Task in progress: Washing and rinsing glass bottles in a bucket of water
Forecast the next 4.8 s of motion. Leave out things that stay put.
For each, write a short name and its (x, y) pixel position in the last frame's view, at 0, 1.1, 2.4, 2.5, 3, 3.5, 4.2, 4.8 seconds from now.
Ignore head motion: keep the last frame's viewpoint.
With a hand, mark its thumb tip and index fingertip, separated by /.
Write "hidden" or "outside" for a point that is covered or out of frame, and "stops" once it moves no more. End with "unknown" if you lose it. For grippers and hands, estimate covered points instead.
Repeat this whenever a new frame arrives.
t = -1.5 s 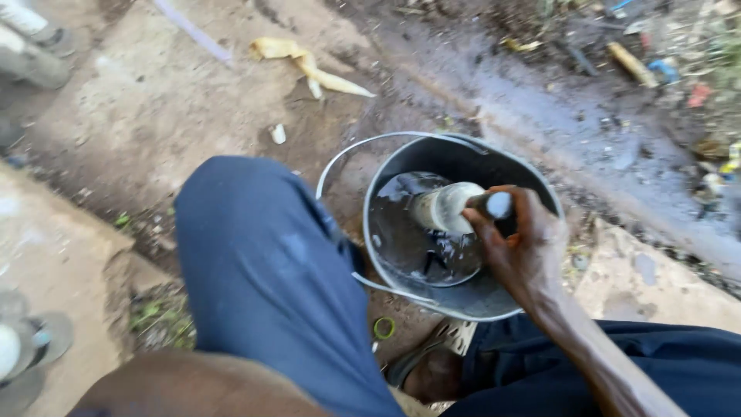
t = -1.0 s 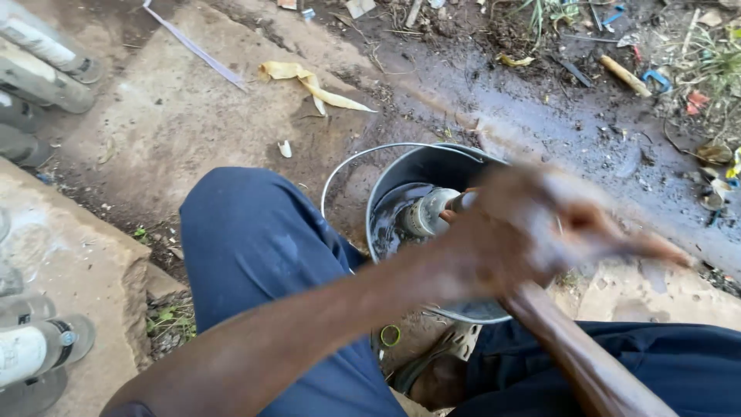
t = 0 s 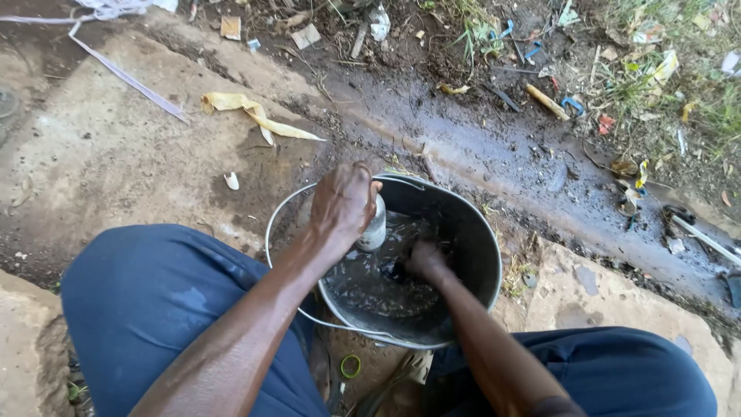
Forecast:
clear glass bottle with black cap: (372, 222) hidden (395, 227) (403, 230) (399, 210) (400, 214) (389, 206) (388, 193)
black scrubbing cloth: (401, 269) hidden (401, 248) (401, 255) (400, 234) (456, 271) (401, 255) (434, 239)
left hand: (375, 196)/(360, 194) (407, 189)/(394, 181) (376, 176)/(369, 180) (385, 177)/(382, 184) (411, 180)/(402, 191) (399, 105)/(405, 139) (386, 138)/(379, 157) (366, 123)/(347, 135)
right hand: (404, 264)/(415, 259) (414, 195)/(402, 204) (418, 211)/(410, 219) (426, 221)/(416, 235) (421, 191)/(406, 197) (443, 210)/(408, 234) (434, 202)/(411, 206) (461, 210)/(456, 218)

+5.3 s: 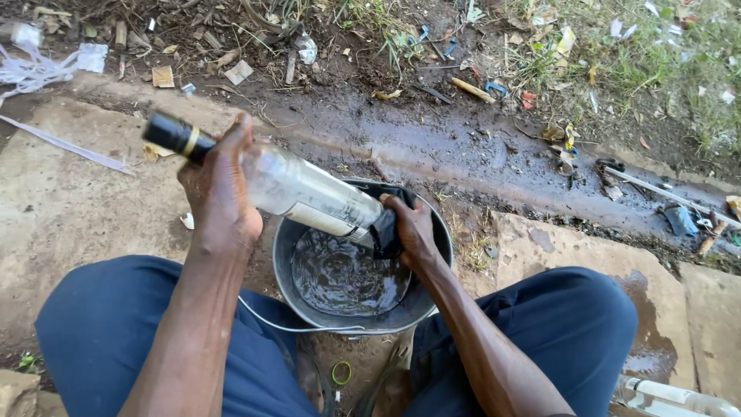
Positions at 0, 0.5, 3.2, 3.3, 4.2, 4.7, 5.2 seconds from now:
clear glass bottle with black cap: (289, 188) (336, 215) (324, 205) (324, 205) (336, 237) (330, 242) (325, 247)
black scrubbing cloth: (389, 226) (349, 224) (388, 254) (386, 254) (362, 261) (326, 214) (329, 213)
left hand: (249, 118)/(238, 141) (355, 174)/(341, 191) unknown
right hand: (380, 199)/(387, 200) (364, 186)/(355, 170) (382, 207)/(358, 226) (379, 207)/(357, 224) (358, 247)/(359, 244) (333, 193)/(325, 198) (346, 229)/(343, 241)

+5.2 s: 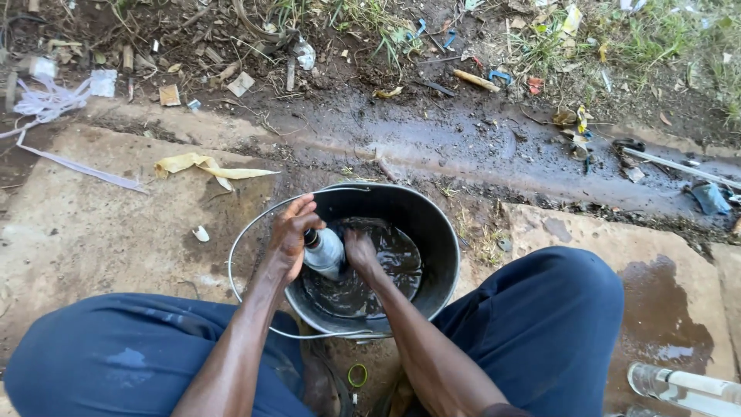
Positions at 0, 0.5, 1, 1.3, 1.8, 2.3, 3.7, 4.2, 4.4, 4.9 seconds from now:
clear glass bottle with black cap: (323, 251) (318, 257) (325, 252) (324, 268) (355, 245) (357, 246) (324, 270) (320, 275) (318, 276) (327, 265)
black scrubbing cloth: (322, 219) (323, 218) (325, 218) (304, 205) (360, 180) (363, 225) (321, 238) (351, 279) (358, 288) (359, 264)
left hand: (324, 224)/(314, 195) (321, 225)/(316, 212) (309, 183)/(321, 200) (301, 192)/(319, 193) (368, 257)/(344, 221) (360, 260)/(347, 226) (292, 199)/(314, 206) (321, 201)/(306, 209) (308, 195)/(311, 208) (335, 225)/(320, 234)
right hand: (348, 231)/(347, 242) (368, 260)/(375, 260) (304, 204)/(302, 206) (298, 219)/(305, 200) (350, 180)/(352, 194) (366, 191)/(353, 208) (320, 220)/(314, 241) (345, 260)/(342, 257) (360, 278)/(366, 270) (368, 270)/(383, 271)

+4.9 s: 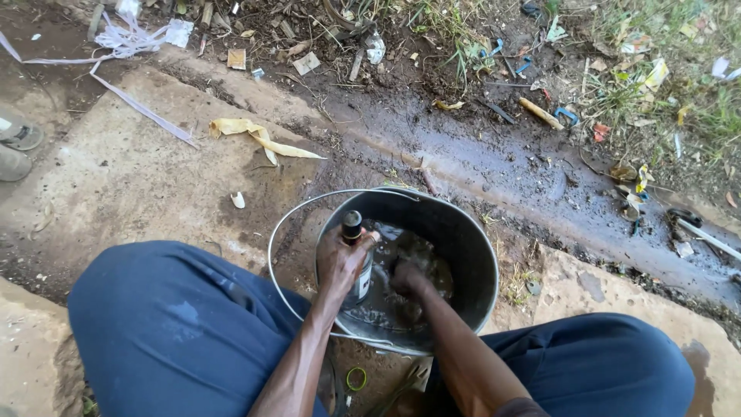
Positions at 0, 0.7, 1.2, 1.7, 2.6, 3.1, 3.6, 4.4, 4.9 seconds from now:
clear glass bottle with black cap: (359, 264) (376, 244) (384, 214) (379, 236) (368, 219) (368, 234) (377, 218) (378, 239) (394, 228)
black scrubbing cloth: (383, 269) (405, 221) (438, 248) (396, 203) (417, 252) (411, 239) (402, 219) (384, 207) (432, 269)
left hand: (377, 227)/(359, 232) (379, 210)/(370, 212) (381, 152)/(380, 139) (401, 166)/(384, 171) (372, 170)/(363, 164) (384, 212)/(375, 212) (400, 219)/(405, 208) (377, 241)/(366, 222) (399, 169)/(394, 162)
right hand: (387, 276)/(401, 280) (418, 220)/(425, 231) (434, 224)/(424, 222) (410, 188)/(395, 181) (401, 223)/(413, 243) (382, 261)/(387, 268) (380, 193)/(389, 204) (373, 196)/(372, 200) (427, 233)/(416, 247)

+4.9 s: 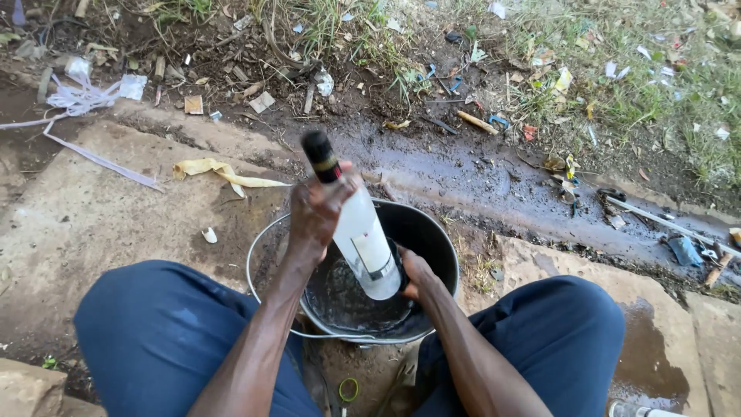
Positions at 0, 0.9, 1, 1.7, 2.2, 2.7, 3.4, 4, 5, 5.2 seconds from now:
clear glass bottle with black cap: (357, 229) (355, 202) (356, 191) (356, 190) (352, 192) (339, 205) (360, 219) (388, 242) (405, 250) (395, 248)
black scrubbing cloth: (401, 269) (373, 142) (392, 118) hidden hidden (390, 222) (378, 157) (389, 148) (425, 139) (430, 130)
left hand: (352, 177)/(348, 173) (357, 154)/(367, 168) (353, 157)/(374, 171) (336, 162)/(367, 166) (325, 156)/(367, 163) (330, 164)/(343, 175) (338, 176)/(360, 180) (381, 199)/(414, 222) (421, 255)/(429, 227) (423, 254)/(392, 224)
right hand: (391, 237)/(383, 251) (353, 134)/(374, 111) (374, 101)/(379, 111) (381, 194)/(388, 208) (357, 209)/(355, 211) (374, 224)/(368, 208) (362, 213)/(375, 164) (392, 137)/(394, 140) (428, 127)/(423, 131) (425, 120)/(431, 127)

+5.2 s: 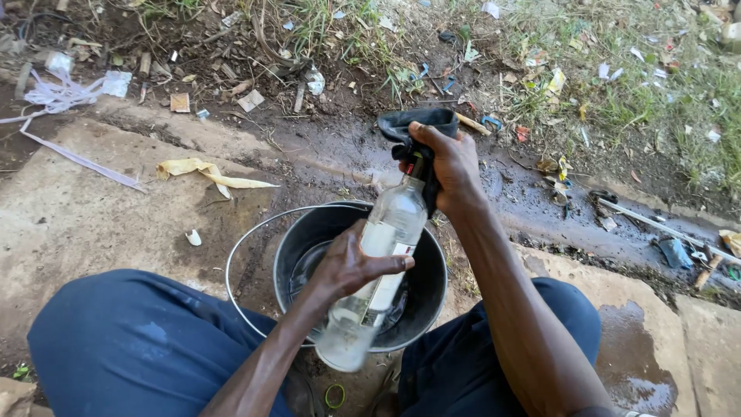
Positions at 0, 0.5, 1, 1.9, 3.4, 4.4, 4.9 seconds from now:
clear glass bottle with black cap: (380, 257) (323, 218) (362, 225) (332, 201) (347, 233) (369, 221) (322, 170)
black scrubbing cloth: (417, 137) (348, 194) (386, 202) hidden (341, 184) (408, 102) (334, 233)
left hand: (408, 264)/(379, 233) (304, 167)/(307, 181) (348, 187)/(362, 200) (350, 172)/(333, 191) (362, 210)/(364, 211) (388, 225)/(375, 196) (312, 168)/(339, 191)
right hand: (411, 126)/(418, 133) (312, 228)/(335, 192) (349, 208)/(361, 217) (357, 239)/(362, 250) (323, 191)/(363, 157) (381, 124)/(385, 108) (317, 245)/(358, 205)

